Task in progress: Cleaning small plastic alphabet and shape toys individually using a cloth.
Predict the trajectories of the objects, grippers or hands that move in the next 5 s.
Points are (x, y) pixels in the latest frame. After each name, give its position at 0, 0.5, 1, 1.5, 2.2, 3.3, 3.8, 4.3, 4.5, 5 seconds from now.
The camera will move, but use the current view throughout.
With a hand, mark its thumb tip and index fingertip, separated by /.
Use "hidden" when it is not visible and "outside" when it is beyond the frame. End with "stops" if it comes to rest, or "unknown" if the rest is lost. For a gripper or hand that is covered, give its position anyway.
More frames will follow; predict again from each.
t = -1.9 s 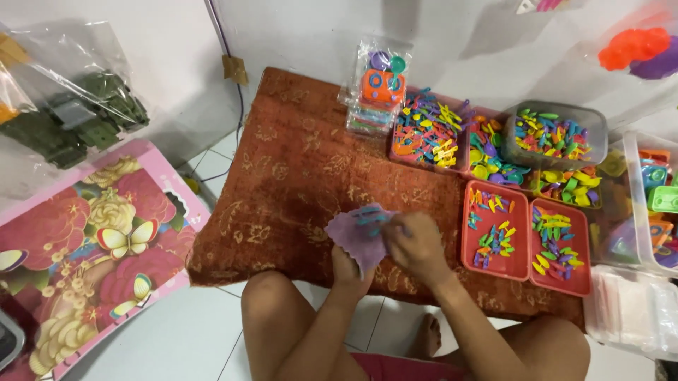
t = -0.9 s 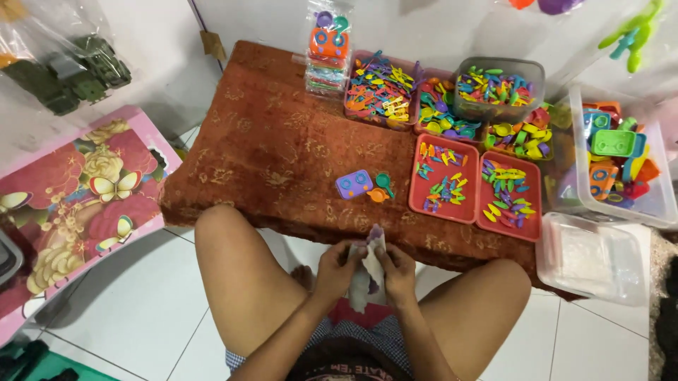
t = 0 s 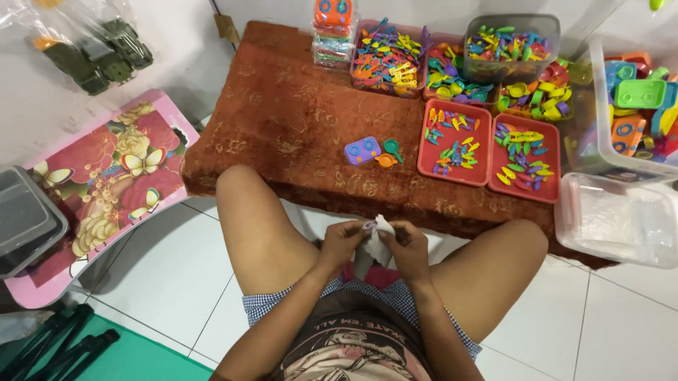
purple and white cloth: (375, 243) (372, 239) (376, 237) (371, 231) (370, 231) (368, 229) (371, 226) stops
right hand: (377, 234)/(383, 226) (379, 234)/(380, 231) (388, 226)/(383, 235) (376, 233)/(378, 238) (378, 229)/(379, 235) (372, 231)/(376, 232) (380, 227)/(379, 230) (374, 231)/(375, 231) (379, 233)/(379, 231) (377, 228)/(377, 240)

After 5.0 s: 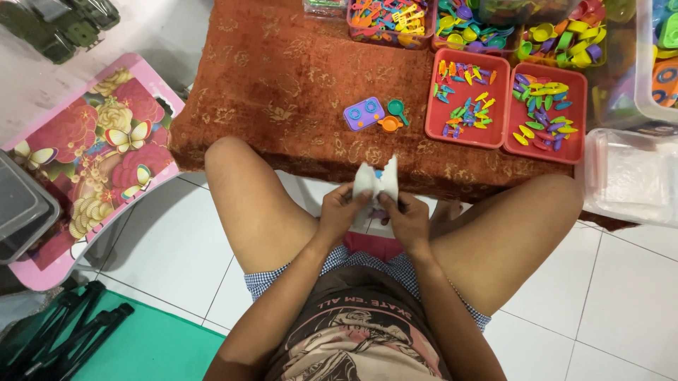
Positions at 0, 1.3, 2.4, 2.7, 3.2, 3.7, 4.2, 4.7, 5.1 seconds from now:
purple and white cloth: (375, 188) (373, 204) (347, 168) (335, 169) (348, 180) (363, 183) stops
blue toy cutlery piece: (378, 175) hidden (382, 182) (390, 129) (392, 86) stops
small yellow plastic toy: (523, 134) (523, 134) (523, 134) (523, 134) (523, 134) (514, 124) (362, 181) (362, 181) (362, 187)
left hand: (371, 194)/(369, 186) (362, 189)/(366, 196) (322, 171)/(339, 167) (308, 173)/(324, 166) (296, 166)/(331, 165) (341, 179)/(354, 175) (346, 181)/(361, 179) (348, 177)/(365, 176) (351, 179)/(369, 180)
right hand: (381, 195)/(381, 207) (382, 194)/(384, 201) (392, 189)/(398, 187) (406, 138)/(412, 135) (523, 126)/(522, 123) (519, 133)/(519, 128) (365, 199)/(357, 192) (369, 191)/(362, 187) (371, 195)/(364, 187)

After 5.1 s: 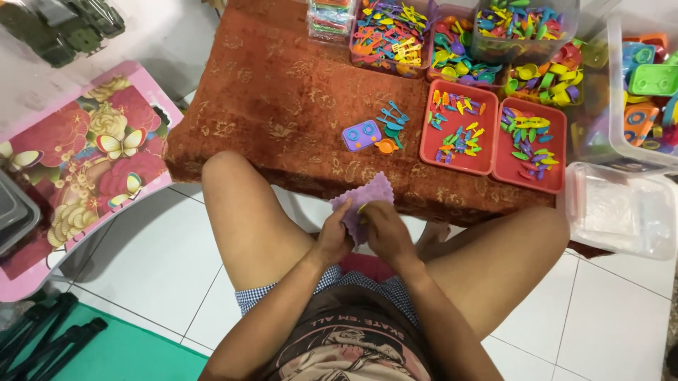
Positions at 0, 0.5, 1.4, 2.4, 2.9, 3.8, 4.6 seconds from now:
left hand: (349, 201)/(366, 203) (347, 200)/(364, 202) (346, 204)/(362, 205) (338, 197)/(354, 193) (347, 202)/(363, 205) (333, 190)/(357, 201) (361, 208)/(365, 211)
right hand: (369, 218)/(363, 210) (366, 217)/(359, 216) (364, 221)/(355, 215) (394, 197)/(376, 201) (365, 213)/(363, 210) (361, 215)/(365, 217) (373, 210)/(376, 214)

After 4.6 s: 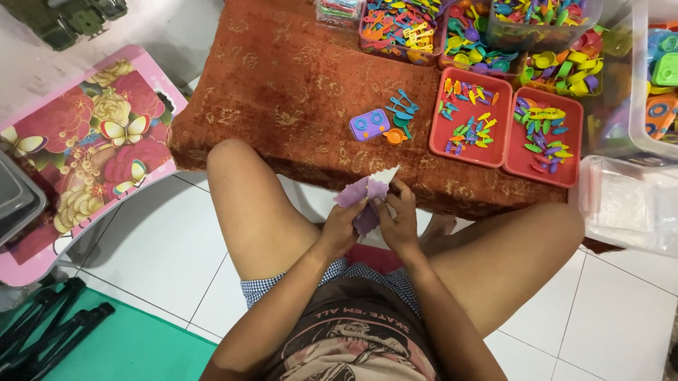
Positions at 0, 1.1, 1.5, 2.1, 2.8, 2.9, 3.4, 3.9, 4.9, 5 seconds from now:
small yellow plastic toy: hidden (366, 205) (368, 214) (366, 212) (358, 209) (356, 208) (363, 200) (382, 181) (385, 100) (385, 100)
left hand: (364, 198)/(368, 202) (364, 193)/(368, 187) (365, 199)/(371, 204) (367, 189)/(363, 211) (354, 194)/(366, 199) (355, 195)/(368, 201) (346, 193)/(364, 201) (357, 187)/(373, 188) (347, 179)/(364, 182) (347, 179)/(364, 181)
right hand: (376, 201)/(380, 205) (383, 200)/(379, 204) (374, 202)/(372, 203) (374, 200)/(370, 191) (366, 211)/(359, 206) (363, 209)/(357, 203) (371, 206)/(366, 204) (385, 185)/(383, 184) (463, 132)/(464, 130) (472, 129)/(471, 127)

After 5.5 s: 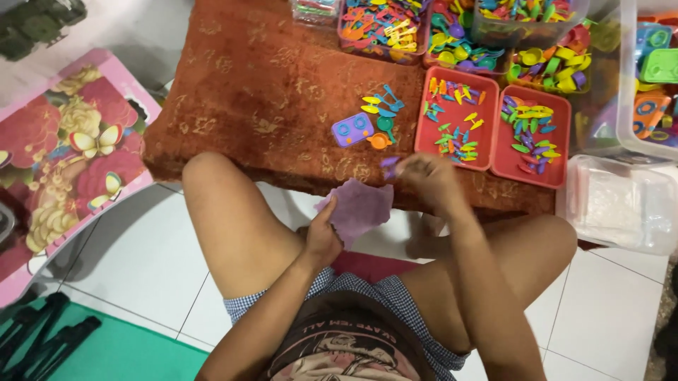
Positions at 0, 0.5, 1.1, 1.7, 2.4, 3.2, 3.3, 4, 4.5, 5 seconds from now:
small purple plastic toy: (390, 167) (348, 201) hidden hidden hidden hidden hidden hidden hidden (380, 172)
left hand: (334, 189)/(352, 189) (330, 193)/(348, 193) (341, 205)/(356, 212) (340, 200)/(358, 204) (336, 205)/(352, 207) (338, 205)/(356, 209) (342, 199)/(363, 204) (336, 208)/(352, 212) (336, 205)/(352, 209) (328, 195)/(348, 196)
right hand: (393, 174)/(393, 166) (393, 209)/(394, 209) (368, 214)/(362, 208) (367, 220)/(356, 214) (370, 215)/(361, 207) (366, 222)/(356, 215) (372, 215)/(366, 207) (364, 225)/(355, 218) (360, 224)/(352, 214) (385, 172)/(390, 164)

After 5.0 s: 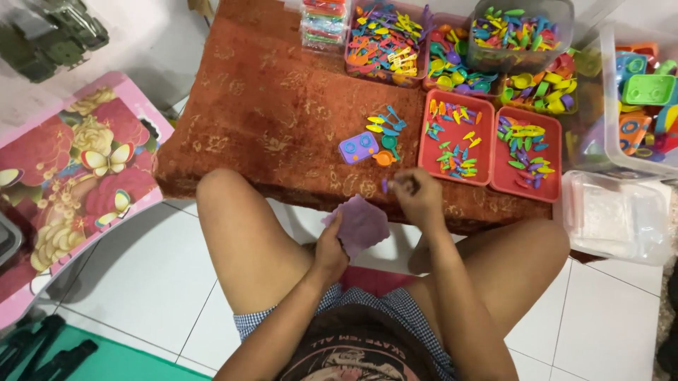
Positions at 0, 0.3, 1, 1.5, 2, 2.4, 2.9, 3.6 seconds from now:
purple and white cloth: (358, 223) (358, 219) (347, 168) (321, 154) stops
small purple plastic toy: (386, 186) (401, 141) hidden hidden hidden hidden hidden hidden
left hand: (338, 207)/(355, 209) (336, 199)/(352, 201) (318, 148)/(316, 147) (300, 159)/(273, 132) (317, 168)/(300, 144) (320, 169)/(308, 145) stops
right hand: (390, 187)/(396, 179) (399, 144)/(406, 131) (472, 161)/(475, 145) (581, 212)/(580, 208) (625, 194)/(627, 197) (592, 194)/(592, 199) (607, 184)/(597, 202) (643, 201)/(640, 195)

